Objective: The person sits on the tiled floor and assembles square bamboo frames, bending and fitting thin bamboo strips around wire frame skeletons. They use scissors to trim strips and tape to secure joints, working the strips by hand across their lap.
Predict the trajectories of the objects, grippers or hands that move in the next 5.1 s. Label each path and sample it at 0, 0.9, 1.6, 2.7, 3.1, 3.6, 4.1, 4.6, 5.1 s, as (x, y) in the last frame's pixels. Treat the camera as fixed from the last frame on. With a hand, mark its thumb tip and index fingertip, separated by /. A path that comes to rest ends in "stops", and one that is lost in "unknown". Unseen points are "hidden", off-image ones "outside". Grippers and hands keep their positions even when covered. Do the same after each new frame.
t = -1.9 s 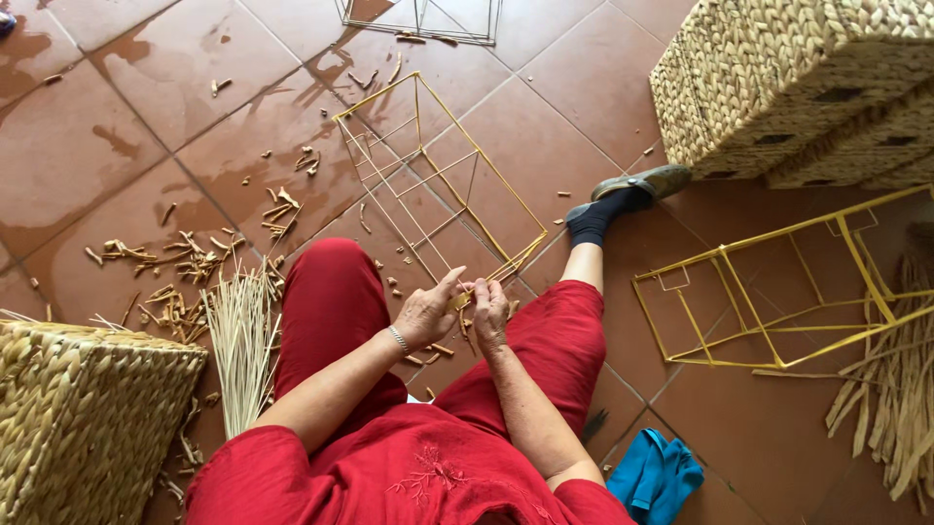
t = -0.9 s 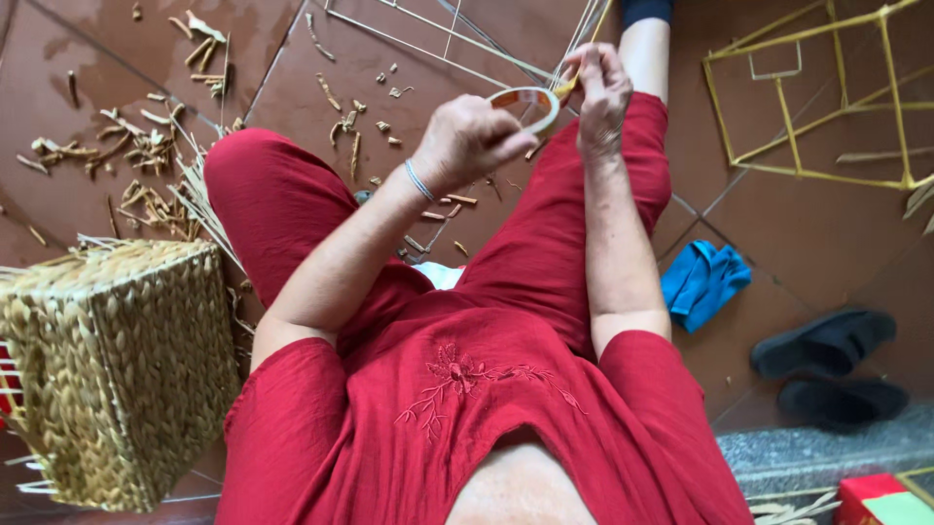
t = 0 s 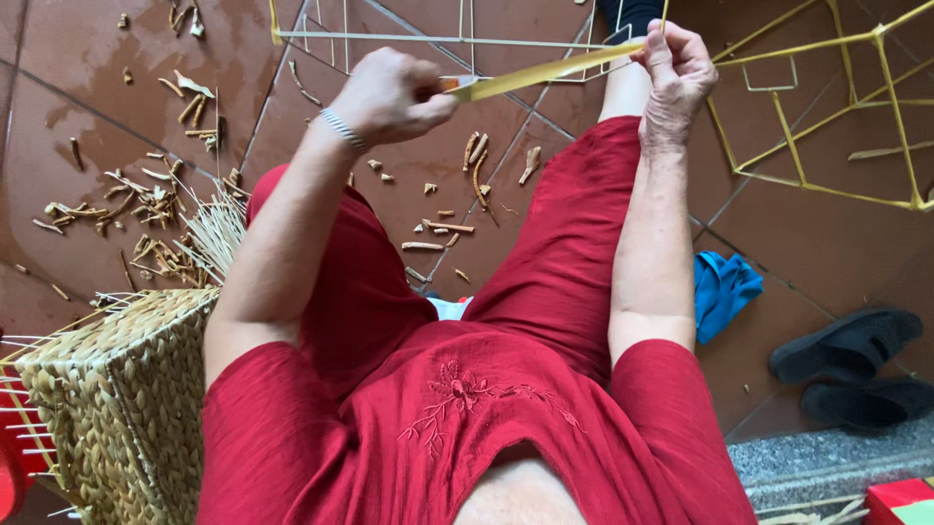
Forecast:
rectangular wire frame partly wrapped in yellow tape: (467, 26) outside (483, 14) (449, 16) (430, 27) (444, 34) (446, 45) (445, 36) (447, 35)
roll of yellow tape: (450, 90) (257, 42) (270, 39) (225, 44) (207, 46) (351, 329) (489, 400) (481, 377) (416, 351)
left hand: (452, 97)/(439, 96) (270, 33)/(250, 37) (281, 26)/(287, 22) (265, 46)/(268, 36) (215, 16)/(213, 13) (331, 299)/(340, 306) (501, 393)/(503, 385) (497, 376)/(497, 368) (440, 345)/(437, 342)
right hand: (656, 27)/(655, 23) outside (664, 17)/outside (606, 54)/(610, 52) (569, 49)/(600, 53) (590, 70)/(608, 52) (615, 58)/(608, 52) (620, 57)/(615, 59) (621, 47)/(605, 42)

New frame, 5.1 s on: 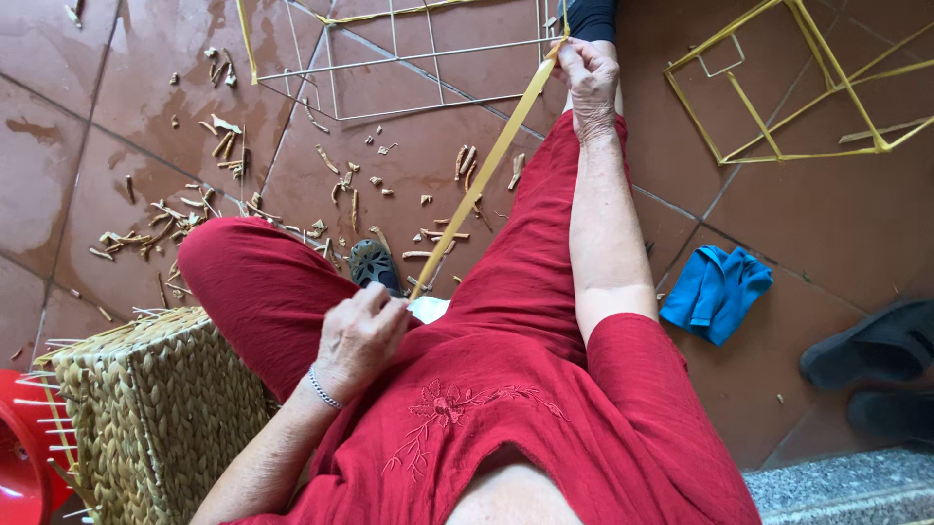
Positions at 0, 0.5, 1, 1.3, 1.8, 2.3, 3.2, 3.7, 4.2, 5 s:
rectangular wire frame partly wrapped in yellow tape: (409, 41) (408, 35) (405, 31) (403, 25) (402, 26) (402, 29) outside (399, 14) (377, 48) (370, 52)
roll of yellow tape: (382, 316) (323, 290) (254, 260) (245, 237) (292, 264) (219, 116) (242, 89) (244, 90) (325, 198) (345, 208)
left hand: (407, 312)/(402, 308) (387, 297)/(386, 292) (319, 253)/(319, 247) (304, 243)/(303, 230) (344, 290)/(344, 272) (246, 101)/(233, 91) (263, 47)/(255, 54) (257, 51)/(258, 54) (324, 167)/(332, 159) (362, 176)/(355, 179)
right hand: (564, 33)/(551, 32) (559, 26)/(577, 14) (559, 29)/(554, 10) (552, 27)/(554, 12) (558, 23)/(557, 17) (557, 18)/(554, 15) outside/(546, 0) outside outside outside

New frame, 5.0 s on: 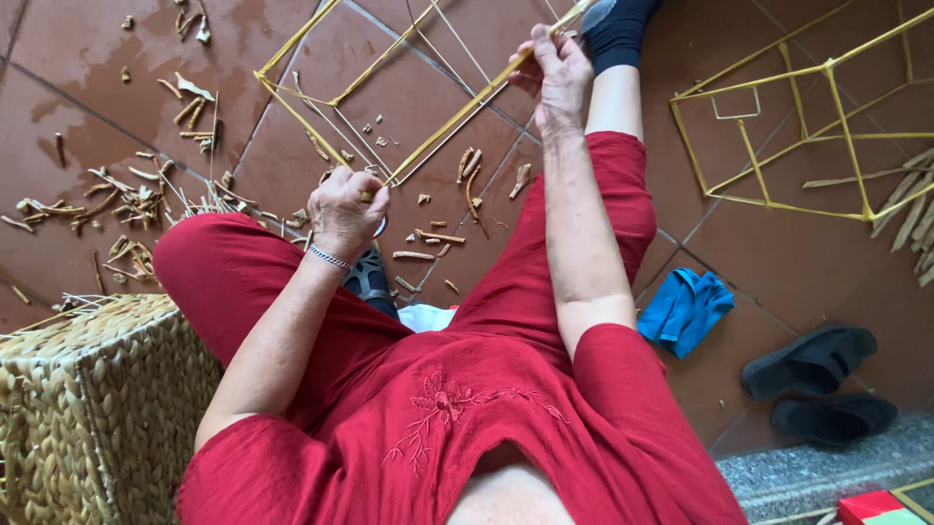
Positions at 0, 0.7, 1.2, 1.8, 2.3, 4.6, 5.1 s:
rectangular wire frame partly wrapped in yellow tape: (416, 61) (413, 87) (415, 104) (418, 97) stops
right hand: (541, 19)/(535, 25) (476, 74)/(481, 62) (404, 146)/(410, 126) (452, 90)/(454, 92) (525, 75)/(522, 86) (614, 18)/(573, 37) (512, 71)/(512, 64)

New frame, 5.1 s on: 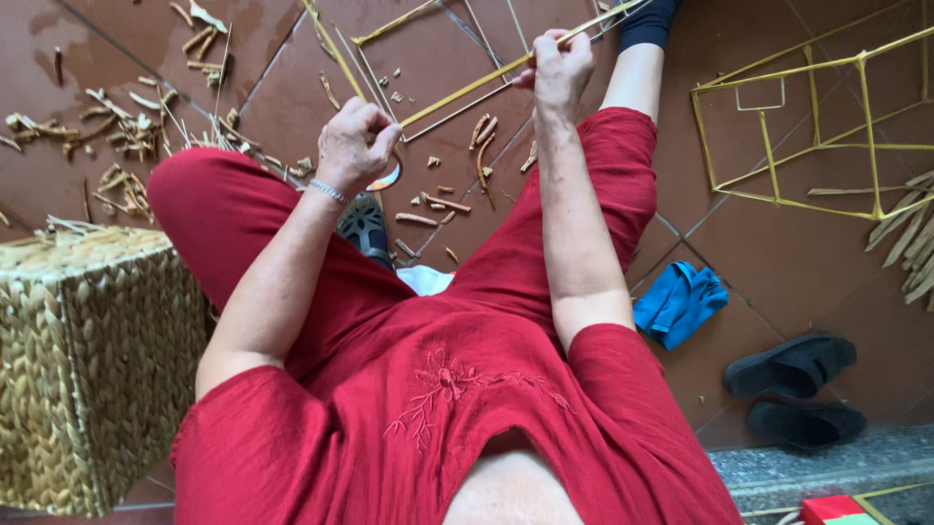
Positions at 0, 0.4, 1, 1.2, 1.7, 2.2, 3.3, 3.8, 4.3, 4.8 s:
rectangular wire frame partly wrapped in yellow tape: (452, 44) (455, 39) (459, 54) (459, 55) (458, 52) (466, 41) outside outside (453, 73) (446, 99)
roll of yellow tape: (376, 168) (391, 164) (398, 170) (399, 173) (403, 171) (402, 162) (401, 143) outside (516, 162) (363, 175)
left hand: (399, 128)/(388, 129) (414, 119)/(404, 121) (420, 124)/(423, 117) (419, 121)/(418, 123) (418, 120)/(414, 109) (417, 127)/(380, 81) (389, 109)/(403, 150) (432, 47)/outside (486, 153)/(501, 152) (383, 169)/(360, 187)
right hand: (544, 28)/(545, 22) (509, 44)/(501, 27) (504, 40)/(492, 47) (502, 48)/(477, 42) (451, 77)/(445, 70) (452, 76)/(454, 86) (389, 93)/(406, 98) outside (610, 127)/(608, 129) (586, 124)/(592, 128)

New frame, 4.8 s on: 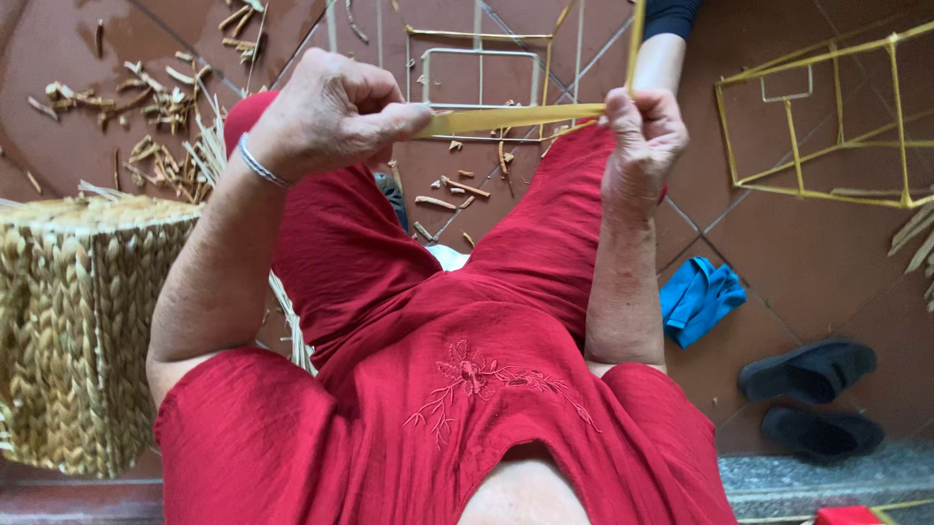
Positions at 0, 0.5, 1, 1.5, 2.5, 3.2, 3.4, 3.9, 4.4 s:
rectangular wire frame partly wrapped in yellow tape: (482, 66) (497, 50) (506, 44) (494, 63) (556, 52) (548, 52) (543, 45) (545, 35) (555, 35)
roll of yellow tape: (401, 124) (346, 128) (310, 97) (360, 109) (359, 118) (422, 124) (389, 139) (420, 142) (426, 144)
left hand: (422, 118)/(397, 138) (342, 119)/(338, 119) (345, 85)/(317, 83) (367, 105)/(356, 99) (468, 116)/(458, 116) (453, 150)/(438, 90) (419, 138)/(406, 77) (436, 121)/(435, 115) (440, 124)/(433, 88)

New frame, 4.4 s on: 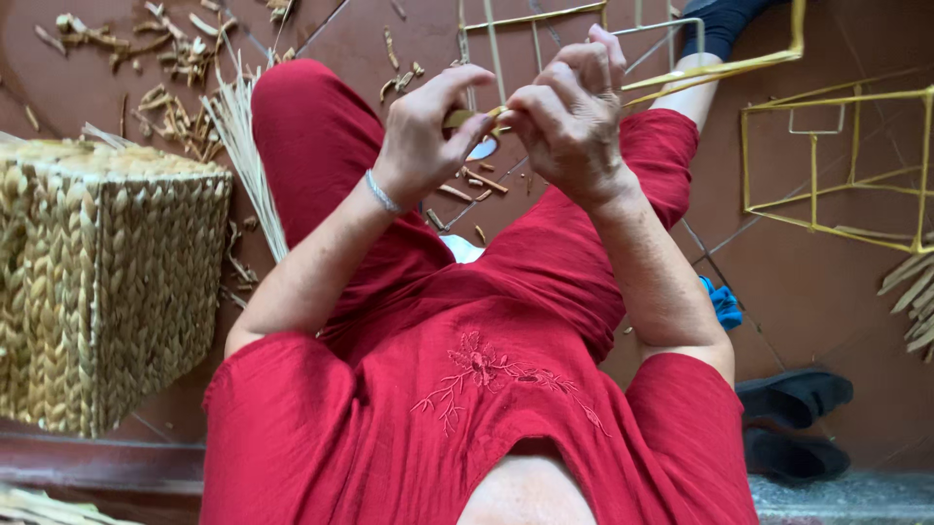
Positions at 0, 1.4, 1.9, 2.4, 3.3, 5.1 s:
rectangular wire frame partly wrapped in yellow tape: (620, 41) (604, 38) (599, 37) (600, 28) (609, 52) (582, 36)
roll of yellow tape: (470, 134) (469, 130) (462, 132) (464, 128) hidden outside
left hand: (487, 115)/(487, 78) (584, 105)/(595, 94) (591, 104)/(595, 93) (594, 105)/(576, 103) (544, 127)/(558, 41) (598, 20)/(594, 1)
right hand: (492, 112)/(516, 100) (679, 92)/(699, 73) (667, 84)/(678, 72) (659, 89)/(646, 80) (690, 67)/(673, 64) outside/(806, 12)

